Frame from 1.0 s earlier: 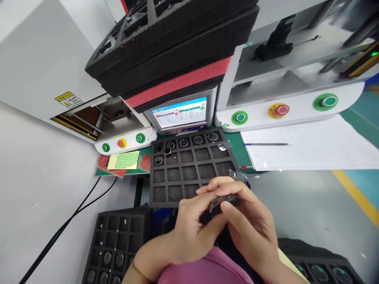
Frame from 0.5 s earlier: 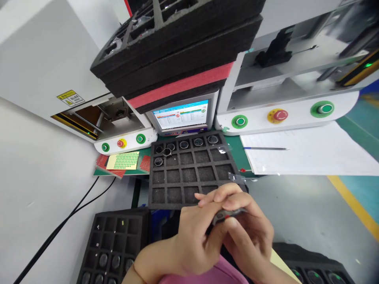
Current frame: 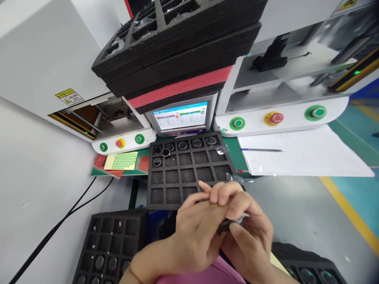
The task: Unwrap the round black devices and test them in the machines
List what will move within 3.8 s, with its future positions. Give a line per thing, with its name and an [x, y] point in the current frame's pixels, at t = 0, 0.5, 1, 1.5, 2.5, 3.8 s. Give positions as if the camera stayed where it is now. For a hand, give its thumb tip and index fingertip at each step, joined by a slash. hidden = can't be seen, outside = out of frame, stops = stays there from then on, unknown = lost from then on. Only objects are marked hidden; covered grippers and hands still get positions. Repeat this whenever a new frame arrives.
round black device: [231, 223] [226, 219] [224, 220] [206, 223] [213, 219] [192, 140]
left hand: [229, 228]/[239, 212] [221, 218]/[234, 211] [233, 226]/[240, 213] [208, 235]/[218, 216] [208, 227]/[225, 226] [165, 160]/[167, 152]
right hand: [233, 214]/[230, 224] [230, 209]/[232, 225] [226, 214]/[223, 215] [209, 221]/[218, 215] [219, 235]/[210, 197] [186, 142]/[187, 137]

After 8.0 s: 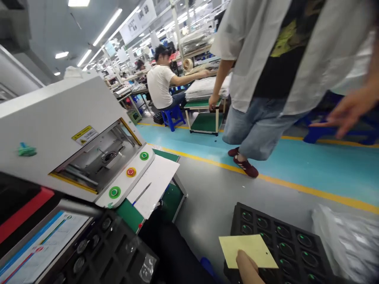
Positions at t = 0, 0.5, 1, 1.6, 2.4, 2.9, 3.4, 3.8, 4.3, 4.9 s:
yellow sheet: hidden [202, 189] [151, 188] [144, 197] stops

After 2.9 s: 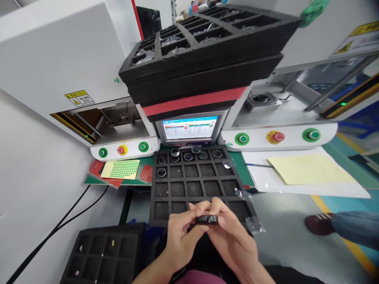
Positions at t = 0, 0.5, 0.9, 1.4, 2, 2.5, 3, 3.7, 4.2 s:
round black device: [175, 152] [175, 152] [175, 152] [175, 152] [175, 152] [175, 152] [175, 152] [174, 151] [167, 189]
round black device: [207, 219] [209, 219] [181, 203] [177, 200] [178, 184] stops
round black device: [261, 98] [261, 98] [261, 98] [261, 98] [261, 98] [254, 98] [276, 88] [212, 186] [212, 186]
left hand: [210, 220]/[214, 222] [210, 221]/[214, 216] [182, 199]/[184, 198] [177, 195]/[183, 192] [177, 188]/[180, 177] [168, 186]/[173, 177] [167, 161]/[171, 156] [180, 152]/[178, 148] [180, 194]/[174, 176]
right hand: [223, 219]/[216, 219] [220, 226]/[211, 215] [259, 152]/[257, 156] [227, 168]/[226, 171] [254, 127]/[257, 130] [257, 86]/[258, 86] [270, 88]/[274, 88] [196, 160]/[195, 153] [188, 155]/[188, 150]

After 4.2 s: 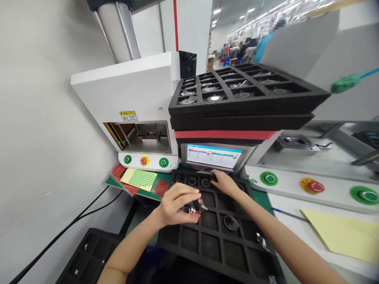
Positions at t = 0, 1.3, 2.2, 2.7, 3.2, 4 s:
round black device: [193, 207] [154, 135] [195, 181] [213, 196] [234, 216] [167, 158]
left hand: [204, 215]/[202, 196] [157, 135]/[155, 134] [157, 136]/[161, 138] [135, 123]/[145, 118] [155, 132]/[162, 133] [168, 161]/[169, 153]
right hand: [208, 179]/[208, 174] [217, 182]/[215, 175] [188, 179]/[189, 186] unknown

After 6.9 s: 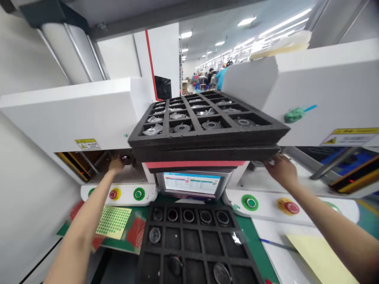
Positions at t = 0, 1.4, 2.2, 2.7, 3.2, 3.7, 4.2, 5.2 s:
round black device: [270, 162] [303, 178] hidden hidden hidden hidden hidden hidden
round black device: [174, 265] [177, 271] outside outside outside outside outside outside
left hand: [130, 156]/[127, 150] [178, 268]/[183, 270] unknown
right hand: [258, 159]/[258, 157] outside unknown

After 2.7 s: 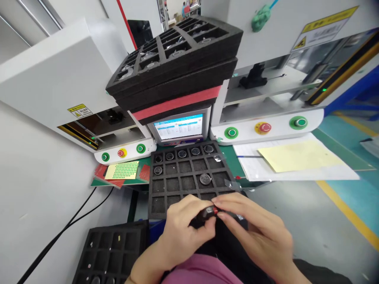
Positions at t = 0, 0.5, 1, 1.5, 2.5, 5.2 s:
round black device: [207, 214] [212, 216] [208, 219] [204, 210] [184, 194] hidden
left hand: [213, 214]/[216, 212] [210, 217]/[217, 209] [211, 218]/[217, 213] [213, 214]/[221, 208] [189, 189]/[183, 191] [164, 27]/[158, 28]
right hand: [220, 210]/[215, 210] [227, 215]/[224, 220] [224, 220]/[223, 224] [231, 215]/[228, 219] [221, 146]/[223, 146] unknown

